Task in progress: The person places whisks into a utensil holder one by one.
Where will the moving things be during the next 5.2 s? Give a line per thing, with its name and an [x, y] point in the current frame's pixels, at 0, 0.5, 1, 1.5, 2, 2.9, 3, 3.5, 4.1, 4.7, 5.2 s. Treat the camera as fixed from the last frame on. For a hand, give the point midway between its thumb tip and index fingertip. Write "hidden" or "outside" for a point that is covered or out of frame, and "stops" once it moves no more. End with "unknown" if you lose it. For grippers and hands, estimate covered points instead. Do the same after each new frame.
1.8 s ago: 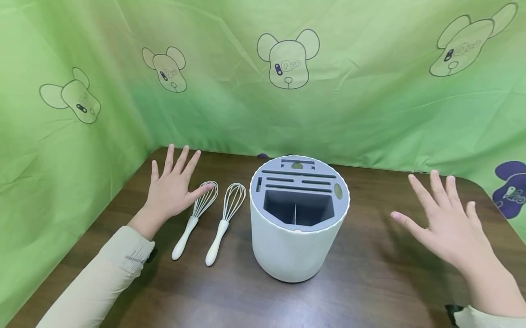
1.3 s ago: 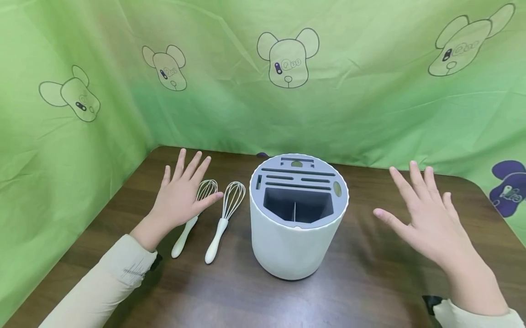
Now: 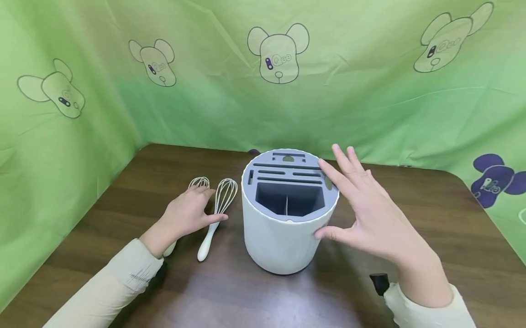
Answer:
white whisk: [216, 219] [216, 219] [216, 219] [214, 217] [212, 213] [206, 200] [205, 197] [204, 189] [200, 177] [203, 172] [203, 159]
left hand: [234, 207] [230, 222] [226, 227] [225, 227] [226, 220] [221, 206] [220, 203] [218, 192] [215, 181] [220, 179] [219, 164]

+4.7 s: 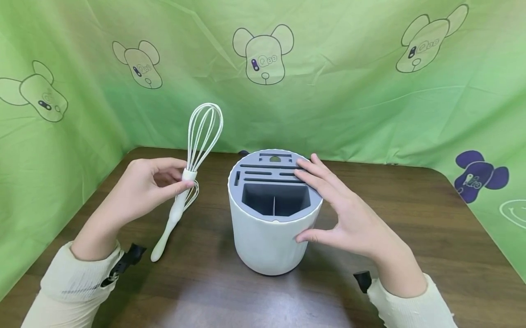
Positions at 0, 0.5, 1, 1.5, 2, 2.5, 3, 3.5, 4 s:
white whisk: [190, 174] [189, 161] [190, 151] [191, 139] [207, 134] [226, 137] [252, 153] [271, 164] [285, 181]
left hand: [207, 180] [206, 165] [207, 156] [212, 142] [227, 139] [245, 142] [268, 158] [286, 169] [301, 186]

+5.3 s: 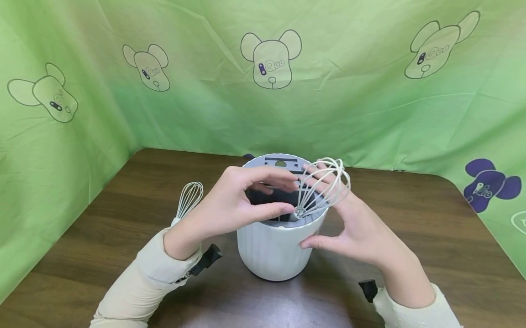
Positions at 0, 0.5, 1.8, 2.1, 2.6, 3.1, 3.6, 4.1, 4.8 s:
left hand: [307, 196] [293, 191] [236, 178] [221, 174] [205, 177] [198, 195] [196, 212] [192, 228] [190, 226]

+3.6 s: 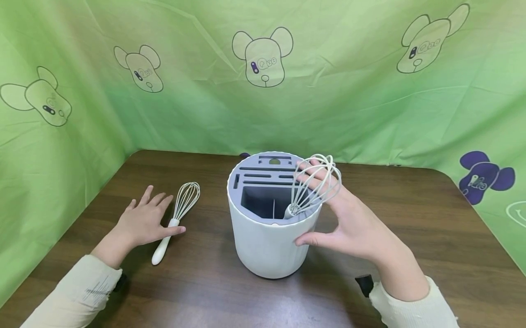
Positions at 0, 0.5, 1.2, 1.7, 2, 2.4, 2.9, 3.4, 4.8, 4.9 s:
white whisk: [174, 221] [172, 222] [171, 221] [170, 217] [176, 212] [172, 208] [184, 206] [194, 202] [210, 178] [214, 177]
left hand: [193, 212] [189, 228] [187, 226] [187, 222] [192, 217] [193, 212] [204, 209] [216, 203] [226, 171] [230, 171]

